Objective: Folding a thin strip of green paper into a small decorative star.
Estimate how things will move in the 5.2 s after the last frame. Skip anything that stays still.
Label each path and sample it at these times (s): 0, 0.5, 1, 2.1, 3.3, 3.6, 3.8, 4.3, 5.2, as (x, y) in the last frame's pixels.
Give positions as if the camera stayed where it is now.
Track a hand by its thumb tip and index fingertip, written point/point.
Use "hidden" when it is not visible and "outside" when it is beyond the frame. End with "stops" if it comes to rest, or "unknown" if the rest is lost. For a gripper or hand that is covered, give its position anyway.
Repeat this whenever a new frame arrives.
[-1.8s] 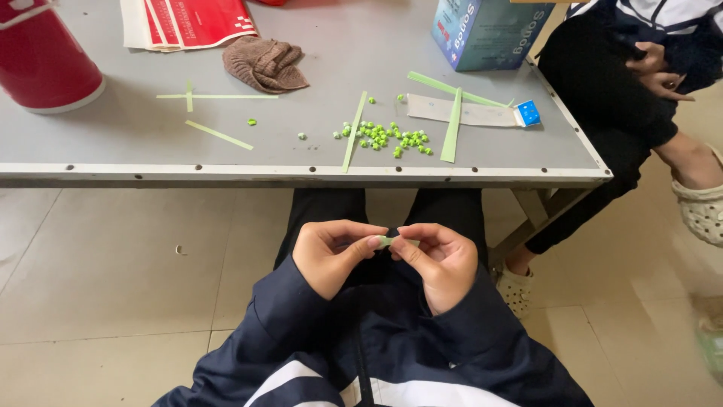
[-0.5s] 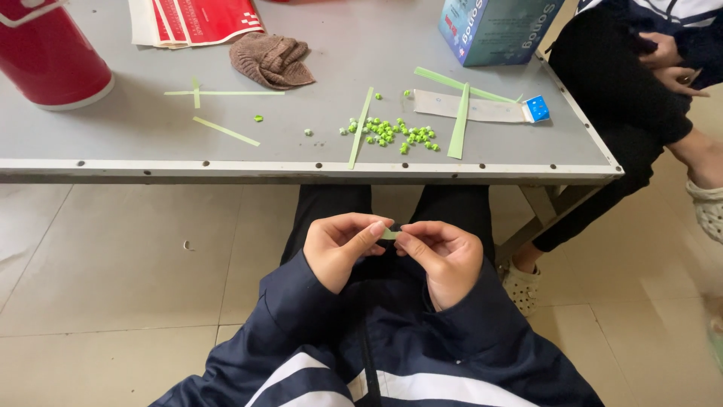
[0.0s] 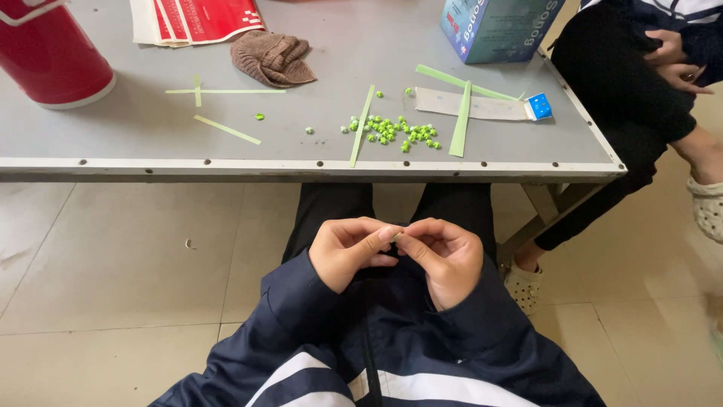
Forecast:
small folded green paper star: (394, 237) (396, 236) (401, 262) (397, 233) (396, 240) stops
left hand: (398, 231)/(401, 230) (393, 236)/(393, 224) (401, 254)/(405, 248) (391, 233)/(397, 217) (389, 242)/(387, 236) (389, 238)/(386, 234) (391, 238)/(388, 231) (391, 239)/(390, 221) (394, 238)/(392, 230)
right hand: (398, 235)/(407, 232) (400, 234)/(406, 227) (400, 249)/(407, 241) (397, 239)/(408, 232) (386, 244)/(398, 232) (387, 242)/(400, 232) stops

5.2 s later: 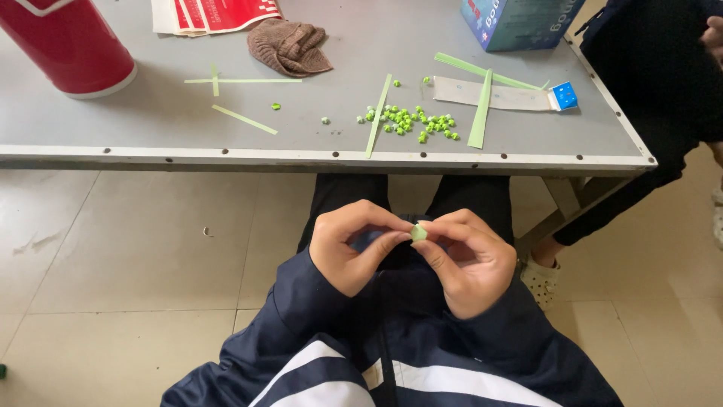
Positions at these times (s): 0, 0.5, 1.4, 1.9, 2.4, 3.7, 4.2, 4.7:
small folded green paper star: (418, 233) (412, 236) (417, 234) (418, 235) (420, 235) (419, 239) (424, 249) (423, 250)
left hand: (411, 231)/(409, 223) (414, 233)/(409, 220) (408, 234)/(408, 228) (405, 232)/(405, 230) (409, 230)/(406, 230) (408, 234)/(407, 233) (409, 243)/(408, 241) (412, 246)/(409, 246)
right hand: (409, 237)/(420, 224) (402, 240)/(412, 226) (404, 243)/(417, 226) (406, 244)/(418, 227) (407, 243)/(420, 227) (408, 248)/(418, 232) (418, 261)/(425, 240) (415, 264)/(422, 245)

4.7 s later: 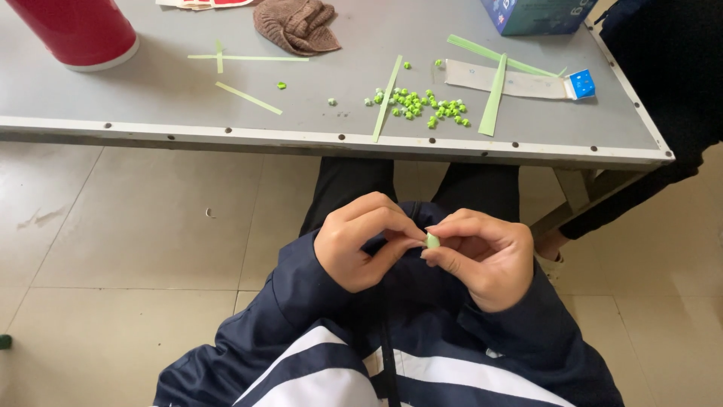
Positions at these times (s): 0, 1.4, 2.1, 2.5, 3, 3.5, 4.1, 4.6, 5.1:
small folded green paper star: (433, 241) (431, 242) (428, 245) (435, 245) (431, 246) (432, 240) (420, 234) (403, 93) hidden
left hand: (422, 236)/(419, 236) (414, 241)/(417, 241) (413, 243)/(412, 243) (418, 247)/(420, 245) (419, 244)/(420, 246) (415, 237)/(417, 238) (420, 235)/(430, 231) (406, 91)/(397, 97) (397, 93)/(367, 89)
right hand: (423, 254)/(432, 235) (424, 258)/(431, 238) (425, 260)/(429, 241) (431, 260)/(435, 241) (424, 261)/(430, 242) (422, 253)/(433, 238) (416, 237)/(418, 226) (452, 189)/(454, 172) (448, 194)/(444, 186)

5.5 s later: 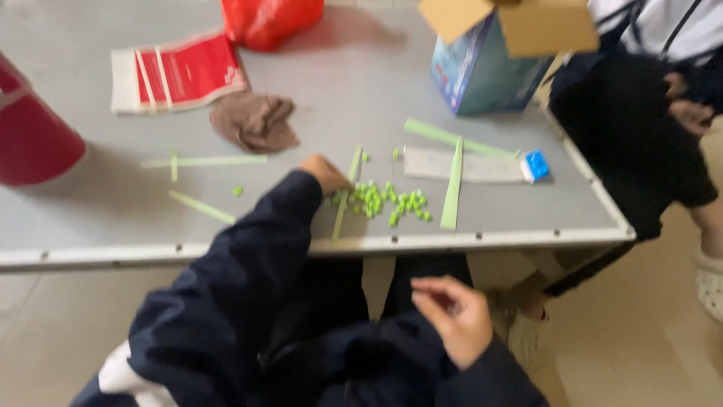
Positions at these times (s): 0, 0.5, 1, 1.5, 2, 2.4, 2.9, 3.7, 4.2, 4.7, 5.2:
thin green paper strip: (348, 190) (351, 181) (383, 233) (392, 258) (411, 281) (342, 301) (309, 268) (343, 274) (347, 261) (375, 284) (367, 289)
left hand: (352, 187)/(341, 185) (363, 161)/(344, 172) (361, 250)/(351, 263) (358, 251)/(346, 267) (349, 272)/(400, 277) (359, 279)/(374, 250) (342, 262)/(352, 256) (359, 273)/(370, 271) (354, 269)/(369, 267) (372, 305)/(369, 295) (366, 306)/(365, 305)
right hand: (416, 296)/(413, 285) (413, 224)/(410, 212) (392, 239)/(378, 242) (378, 242)/(370, 245) (376, 253)/(381, 251) (384, 251)/(393, 267) (383, 276)/(382, 250) (387, 273)/(383, 273) (398, 269)/(387, 261) (389, 293)/(387, 286) (387, 297)/(384, 290)

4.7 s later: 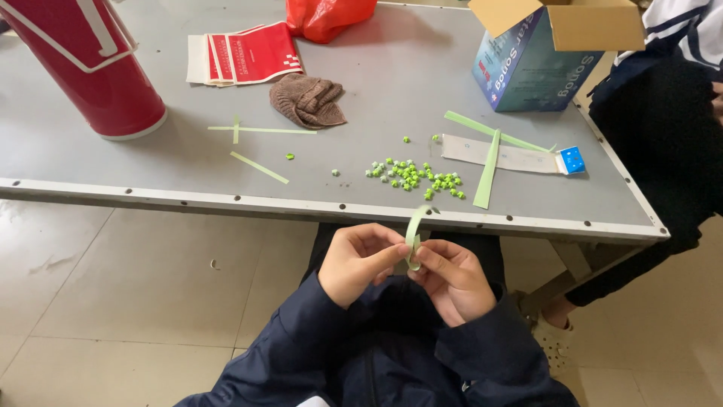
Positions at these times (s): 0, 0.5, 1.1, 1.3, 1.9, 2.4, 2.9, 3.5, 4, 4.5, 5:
thin green paper strip: (411, 232) (405, 233) (413, 247) (417, 247) (425, 240) (440, 235) (448, 237) (460, 240) (448, 248) (439, 242) (442, 242)
left hand: (406, 251)/(404, 244) (401, 251)/(400, 252) (388, 276)/(389, 274) (402, 271)/(398, 258) (409, 243)/(404, 236) (405, 238)/(397, 227) (408, 253)/(406, 250) (408, 252)/(405, 257) (407, 255)/(405, 250) (403, 261)/(399, 260) (399, 264)/(395, 265)
right hand: (420, 250)/(418, 244) (419, 250)/(416, 245) (399, 270)/(402, 266) (403, 264)/(405, 263) (412, 252)/(413, 250) (413, 251)/(416, 251) (413, 254)/(415, 249) (409, 255)/(413, 248) (407, 256)/(409, 251) (405, 259)/(409, 254) (402, 264)/(406, 257)

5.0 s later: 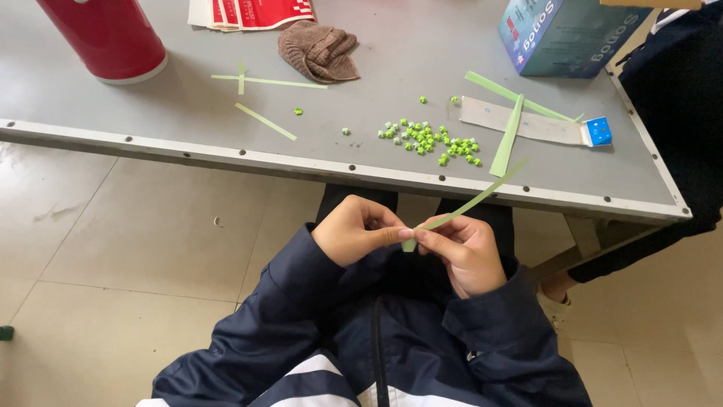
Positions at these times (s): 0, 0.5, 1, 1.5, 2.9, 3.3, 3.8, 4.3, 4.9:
thin green paper strip: (458, 213) (458, 208) (451, 206) (413, 210) (409, 210) (404, 215) (404, 207) (395, 199) (396, 203)
left hand: (411, 233)/(407, 233) (415, 245)/(411, 243) (416, 248)/(413, 245) (410, 230)/(406, 227) (408, 222)/(407, 221) (405, 243)/(405, 218) (398, 236)/(407, 216) (388, 217)/(388, 222) (388, 218)/(388, 224)

